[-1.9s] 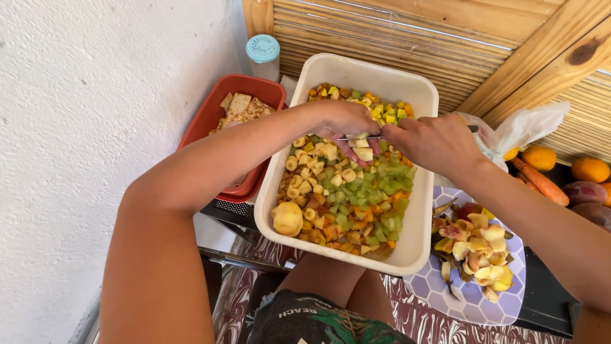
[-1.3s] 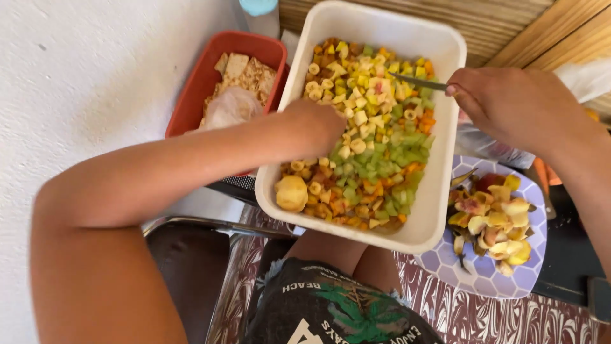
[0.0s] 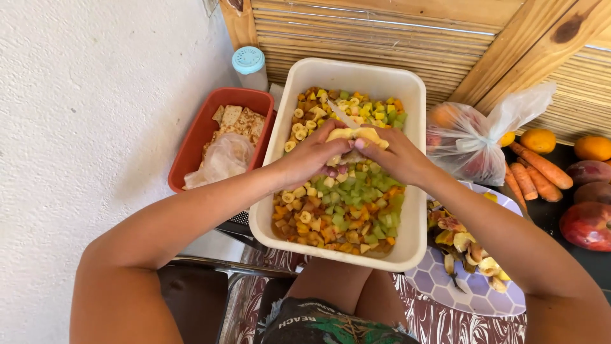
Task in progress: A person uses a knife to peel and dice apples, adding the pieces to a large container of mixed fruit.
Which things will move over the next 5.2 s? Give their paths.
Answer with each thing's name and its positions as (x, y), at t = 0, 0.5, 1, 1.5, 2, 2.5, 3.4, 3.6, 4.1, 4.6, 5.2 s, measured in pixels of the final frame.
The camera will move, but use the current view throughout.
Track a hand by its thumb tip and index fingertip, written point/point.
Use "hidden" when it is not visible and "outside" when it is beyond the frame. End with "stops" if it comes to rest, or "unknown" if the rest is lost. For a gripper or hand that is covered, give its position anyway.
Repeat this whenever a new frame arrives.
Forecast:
small kitchen knife with dark handle: (349, 121) (342, 124) (339, 122) (359, 119) (378, 117) (366, 103) (367, 99) (367, 98) (376, 87) (357, 135) (363, 133)
peeled yellow apple: (344, 140) (333, 139) (324, 158) (304, 170) (285, 183) (285, 183) (285, 183) (285, 183) (302, 174) (319, 166) (359, 161)
thin peeled apple slice: hidden (367, 129) (366, 128) (354, 144) (358, 122) (346, 118) (361, 110) hidden hidden hidden hidden
left hand: (350, 144)/(352, 135) (362, 160)/(347, 134) (326, 177)/(340, 153) (348, 149)/(364, 127) (358, 128)/(365, 117) (368, 123)/(363, 111) (360, 111)/(356, 100) (357, 123)/(361, 113) (325, 181)/(334, 163) (317, 187)/(326, 158) (365, 178)/(362, 146)
right hand: (350, 135)/(368, 152) (347, 130)/(364, 158) (348, 133)/(368, 157) (352, 147)/(354, 155) (370, 153)/(387, 143) (371, 110)/(376, 151) (380, 99)/(383, 133) (395, 92)/(382, 127) (378, 98)/(396, 121) (349, 168)/(371, 156) (353, 166)/(375, 156)

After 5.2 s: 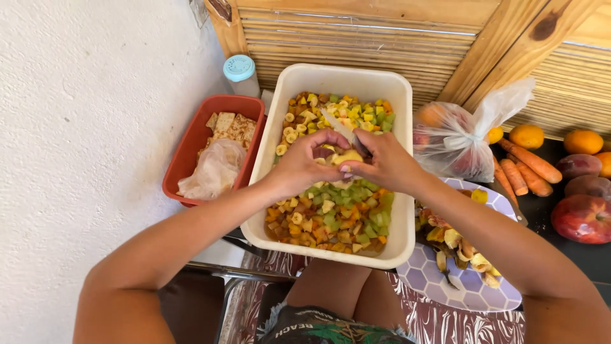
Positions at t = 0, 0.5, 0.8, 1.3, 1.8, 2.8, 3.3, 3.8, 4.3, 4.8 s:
small kitchen knife with dark handle: (347, 134) (347, 137) (344, 133) (325, 132) (327, 139) (378, 119) (342, 128) (357, 137) (365, 122) (345, 130)
peeled yellow apple: (341, 160) (324, 164) (332, 152) (330, 142) (301, 157) hidden hidden hidden hidden hidden
left hand: (350, 177)/(347, 146) (316, 180)/(329, 150) (336, 172)/(340, 139) (334, 162)/(336, 140) (298, 173)/(306, 148) (323, 139)/(334, 135) (347, 142)/(347, 137) (342, 168)/(356, 165) (345, 151)/(352, 145) (350, 142)/(351, 137)
right hand: (339, 166)/(361, 156) (347, 172)/(358, 153) (339, 178)/(356, 147) (338, 159)/(351, 142) (344, 155)/(362, 153) (379, 143)/(395, 135) (342, 152)/(362, 138) (360, 129)/(389, 158) (373, 107)/(391, 146) (344, 153)/(359, 135)

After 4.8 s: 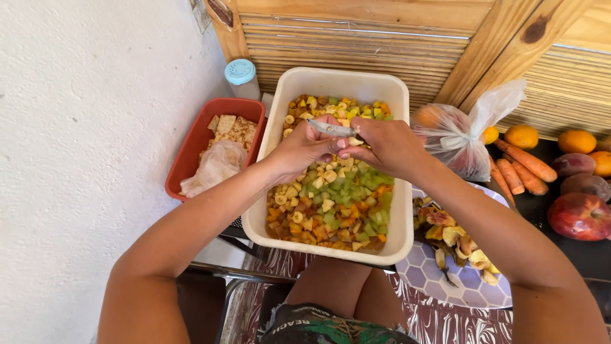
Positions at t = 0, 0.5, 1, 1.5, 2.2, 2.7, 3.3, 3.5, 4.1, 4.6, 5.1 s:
small kitchen knife with dark handle: (342, 131) (348, 117) (368, 143) (337, 122) hidden hidden (350, 113) (342, 119) (362, 110) (476, 181) (526, 206)
peeled yellow apple: hidden hidden hidden (312, 143) (332, 126) (310, 133) (278, 184) stops
peeled apple wedge: hidden hidden hidden hidden hidden hidden (313, 128) (327, 136) (322, 139) (398, 166) (501, 195)
left hand: (347, 142)/(348, 138) (351, 142)/(355, 126) (279, 185)/(298, 164) (319, 166)/(318, 128) (337, 142)/(315, 123) (320, 153)/(322, 124) (317, 139)/(319, 125) (327, 148)/(326, 125) (329, 152)/(333, 133) (407, 186)/(414, 168) (512, 217)/(522, 204)
right hand: (342, 152)/(355, 135) (365, 129)/(368, 139) (373, 132)/(397, 165) (331, 160)/(347, 150) (337, 129)/(356, 160) (320, 138)/(349, 162) (348, 128)/(362, 144) (334, 141)/(350, 144) (353, 132)/(355, 128) (481, 196)/(479, 181) (494, 213)/(503, 206)

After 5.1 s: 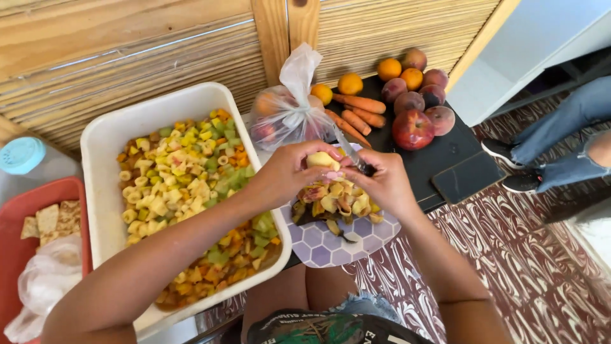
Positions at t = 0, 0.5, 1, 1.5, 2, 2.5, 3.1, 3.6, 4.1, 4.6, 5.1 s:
small kitchen knife with dark handle: (353, 155) (340, 165) (264, 151) (132, 181) (104, 184) (122, 157) (113, 176) (128, 163) (129, 156) (113, 186) (154, 154)
peeled apple wedge: (323, 161) (282, 172) (213, 172) (137, 185) (131, 194) (122, 196) (136, 187) (137, 190) (135, 184) (131, 182) hidden
left hand: (338, 177)/(341, 160) (283, 172)/(295, 159) (210, 175)/(212, 160) (140, 192)/(130, 178) (143, 199)/(120, 187) (133, 198)/(105, 199) (144, 198)/(121, 191) (141, 197)/(121, 194) (136, 191)/(117, 190) (135, 191)/(120, 192) (126, 226)/(114, 205)
right hand: (335, 174)/(339, 164) (339, 173)/(338, 161) (252, 186)/(271, 164) (137, 186)/(183, 187) (109, 202)/(152, 202) (140, 177)/(160, 186) (128, 194)/(152, 201) (139, 170)/(174, 191) (141, 166)/(173, 185) (129, 189)/(169, 200) (143, 132)/(182, 168)

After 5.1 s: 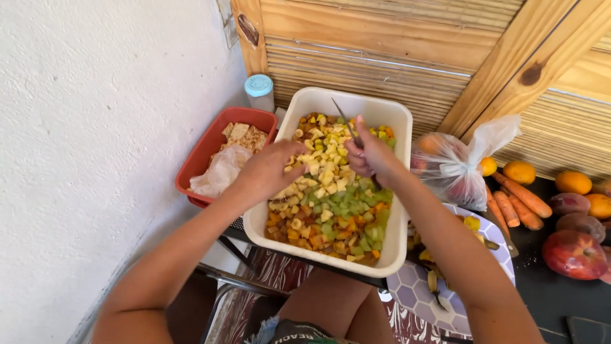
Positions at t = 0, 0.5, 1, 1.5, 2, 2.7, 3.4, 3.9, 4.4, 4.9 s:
small kitchen knife with dark handle: (354, 134) (368, 139) (355, 124) (331, 138) (350, 131) (326, 130) hidden hidden (351, 136) (329, 136)
peeled yellow apple: hidden hidden (300, 176) (326, 148) (309, 142) (318, 148) (316, 158) (315, 156) (319, 156) (324, 161)
left hand: (305, 169)/(305, 151) (268, 206)/(290, 190) (305, 187)/(315, 165) (327, 158)/(332, 138) (316, 147)/(320, 127) (319, 162)/(304, 141) (331, 170)/(341, 151) (325, 170)/(335, 152) (326, 144)/(333, 139) (333, 146)/(332, 145)
right hand: (360, 115)/(364, 155) (370, 108)/(367, 148) (361, 122)/(360, 153) (333, 155)/(345, 155) (360, 130)/(373, 162) (330, 152)/(325, 146) (330, 160)/(350, 182) (324, 157)/(348, 179) (347, 162)/(358, 163) (338, 145)/(347, 162)

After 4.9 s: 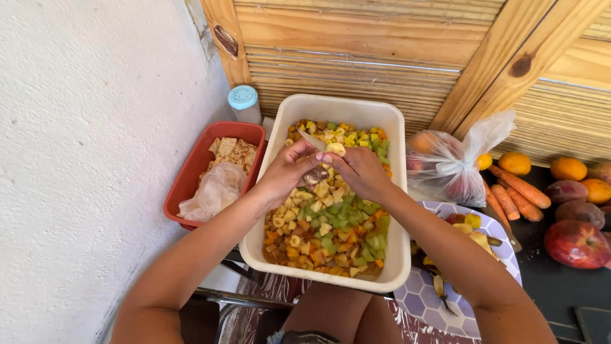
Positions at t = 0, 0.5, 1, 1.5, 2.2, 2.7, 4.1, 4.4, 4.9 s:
small kitchen knife with dark handle: (318, 144) (343, 152) (320, 137) (333, 147) (345, 143) (318, 134) (481, 177) (342, 119) (299, 116)
peeled yellow apple: (315, 171) (291, 168) (298, 159) (290, 144) (283, 132) (299, 141) (315, 131) (317, 132) (309, 129)
left hand: (323, 154)/(322, 153) (300, 184)/(294, 156) (314, 176)/(295, 141) (311, 185)/(300, 154) (300, 137)/(293, 120) (308, 152)/(296, 126) (324, 148)/(310, 123) (320, 150)/(310, 125) (316, 144)/(306, 126)
right hand: (328, 153)/(339, 170) (343, 140)/(369, 172) (310, 166)/(321, 160) (325, 175)/(333, 166) (347, 157)/(339, 162) (325, 152)/(315, 137) (451, 187)/(473, 172) (326, 159)/(347, 130) (309, 131)/(322, 147)

